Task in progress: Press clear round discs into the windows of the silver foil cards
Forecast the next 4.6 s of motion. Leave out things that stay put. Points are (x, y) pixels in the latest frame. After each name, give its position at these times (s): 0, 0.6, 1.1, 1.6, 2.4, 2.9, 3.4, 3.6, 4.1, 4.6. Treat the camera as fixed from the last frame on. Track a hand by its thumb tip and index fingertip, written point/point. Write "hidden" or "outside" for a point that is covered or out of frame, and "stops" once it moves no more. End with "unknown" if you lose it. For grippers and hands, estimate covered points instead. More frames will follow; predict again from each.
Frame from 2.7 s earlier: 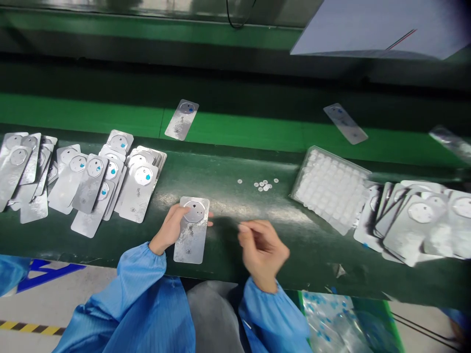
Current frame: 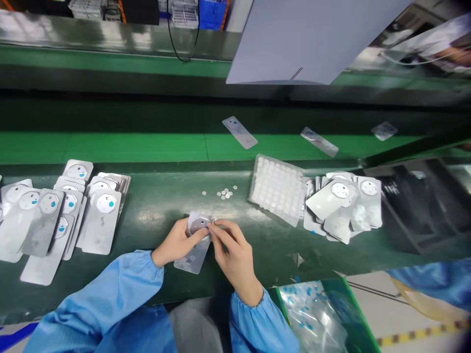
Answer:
silver foil card: (195, 243) (194, 244) (193, 245) (193, 244) (199, 240) (330, 190) (332, 195) stops
silver foil card: (240, 132) (240, 132) (240, 132) (240, 132) (240, 132) (240, 132) (259, 157) (269, 170) (210, 241) (203, 242)
left hand: (209, 230)/(211, 228) (198, 223)/(203, 227) (201, 227)/(202, 234) (196, 223)/(200, 225) (221, 223)/(216, 221) (200, 160)/(196, 143) unknown
right hand: (215, 233)/(205, 227) (211, 232)/(205, 229) (212, 231)/(206, 227) (220, 231)/(215, 232) (307, 266)/(290, 259) (355, 192)/(340, 198) (281, 246)/(270, 240) (260, 237)/(251, 223) (207, 243)/(199, 251) (226, 239)/(219, 231)

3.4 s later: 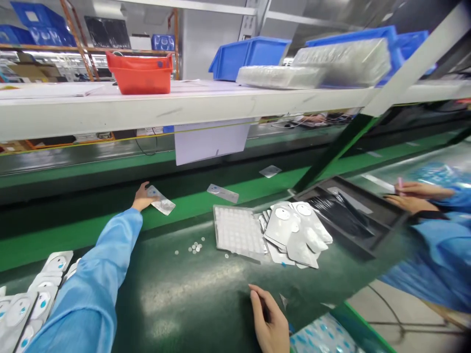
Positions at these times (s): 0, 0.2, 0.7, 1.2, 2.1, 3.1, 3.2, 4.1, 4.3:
silver foil card: (170, 223) (174, 231) (159, 293) (153, 295) (154, 300) (155, 303) stops
right hand: (253, 294)/(247, 290) (225, 287)/(220, 275) (183, 310)/(180, 327) (195, 298)/(188, 291) (187, 288)/(181, 287) (189, 290)/(182, 285) (189, 289)/(182, 287) (189, 290)/(182, 287) (189, 290)/(184, 290)

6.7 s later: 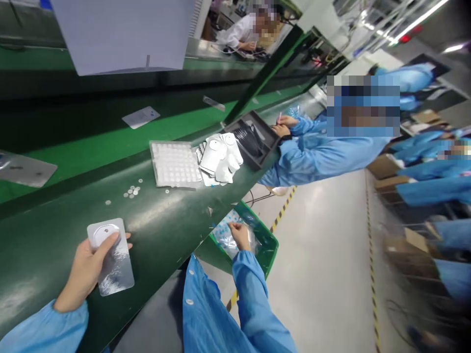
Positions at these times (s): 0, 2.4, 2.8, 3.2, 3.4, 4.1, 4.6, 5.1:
silver foil card: (112, 257) (206, 157) (207, 167) stops
silver foil card: (26, 169) outside (66, 239) (103, 260) (106, 261) (102, 270) (101, 273) (104, 267)
left hand: (120, 232)/(118, 230) outside (55, 210)/(20, 176) (109, 236)/(112, 218) (113, 235)/(118, 220) (100, 234)/(122, 226) (98, 232)/(120, 222) (105, 237)/(116, 217)
right hand: (226, 217)/(227, 218) (210, 157)/(211, 152) (122, 236)/(116, 230) (121, 250)/(122, 249) (126, 241)/(120, 235) (118, 241)/(111, 241) (125, 242)/(117, 251) (221, 219)/(220, 214)

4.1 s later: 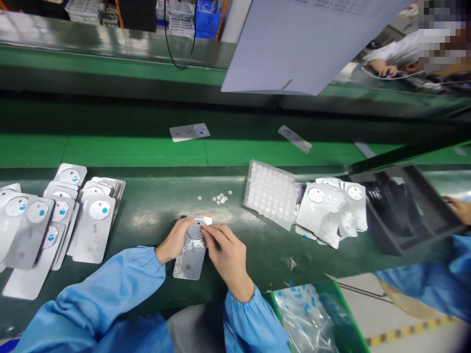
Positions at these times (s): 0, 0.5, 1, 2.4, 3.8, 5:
silver foil card: (192, 248) (188, 251) (198, 246) (207, 249) (197, 251) (199, 250)
left hand: (197, 217)/(210, 220) (194, 214)/(207, 215) (201, 222)/(207, 209) (215, 246)/(218, 234) (213, 242)/(216, 241) (209, 242)/(195, 201)
right hand: (206, 231)/(199, 227) (211, 236)/(202, 238) (313, 279)/(310, 271) (218, 242)/(229, 237) (216, 241)/(215, 250) (211, 235)/(209, 241)

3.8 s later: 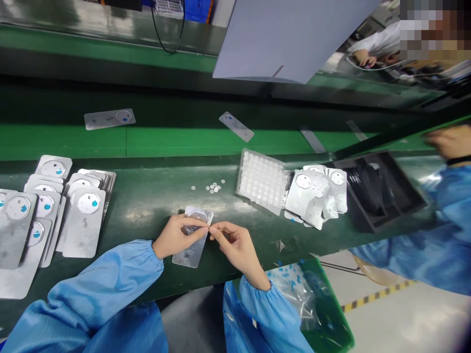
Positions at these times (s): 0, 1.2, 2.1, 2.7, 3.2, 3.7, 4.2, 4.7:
silver foil card: (192, 237) (194, 236) (165, 227) (22, 169) stops
silver foil card: (110, 119) (110, 119) (110, 119) (45, 128) (44, 127) outside (70, 302) (153, 274)
silver foil card: (83, 222) (83, 222) (83, 222) (83, 222) (83, 222) (81, 262) (83, 257) (85, 252)
left hand: (208, 230)/(210, 229) (203, 230)/(188, 191) (182, 192)/(176, 188) (63, 125)/(53, 117) (54, 130)/(43, 127) outside (76, 239)/(86, 226) (166, 221)/(169, 218)
right hand: (210, 228)/(210, 237) (205, 223)/(203, 230) (227, 221)/(218, 224) unknown

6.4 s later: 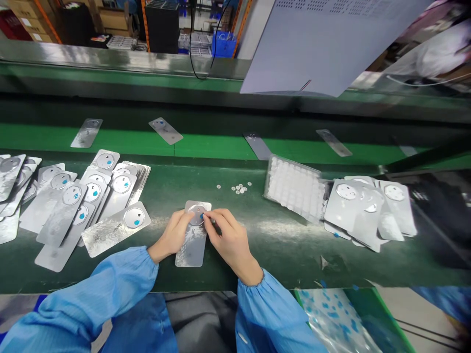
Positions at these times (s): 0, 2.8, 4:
silver foil card: (193, 234) (199, 238) (197, 248)
left hand: (194, 211)/(197, 221) (211, 228)/(207, 218) (205, 233)/(206, 226)
right hand: (208, 218)/(202, 215) (273, 258)/(268, 250) (215, 229)/(208, 226)

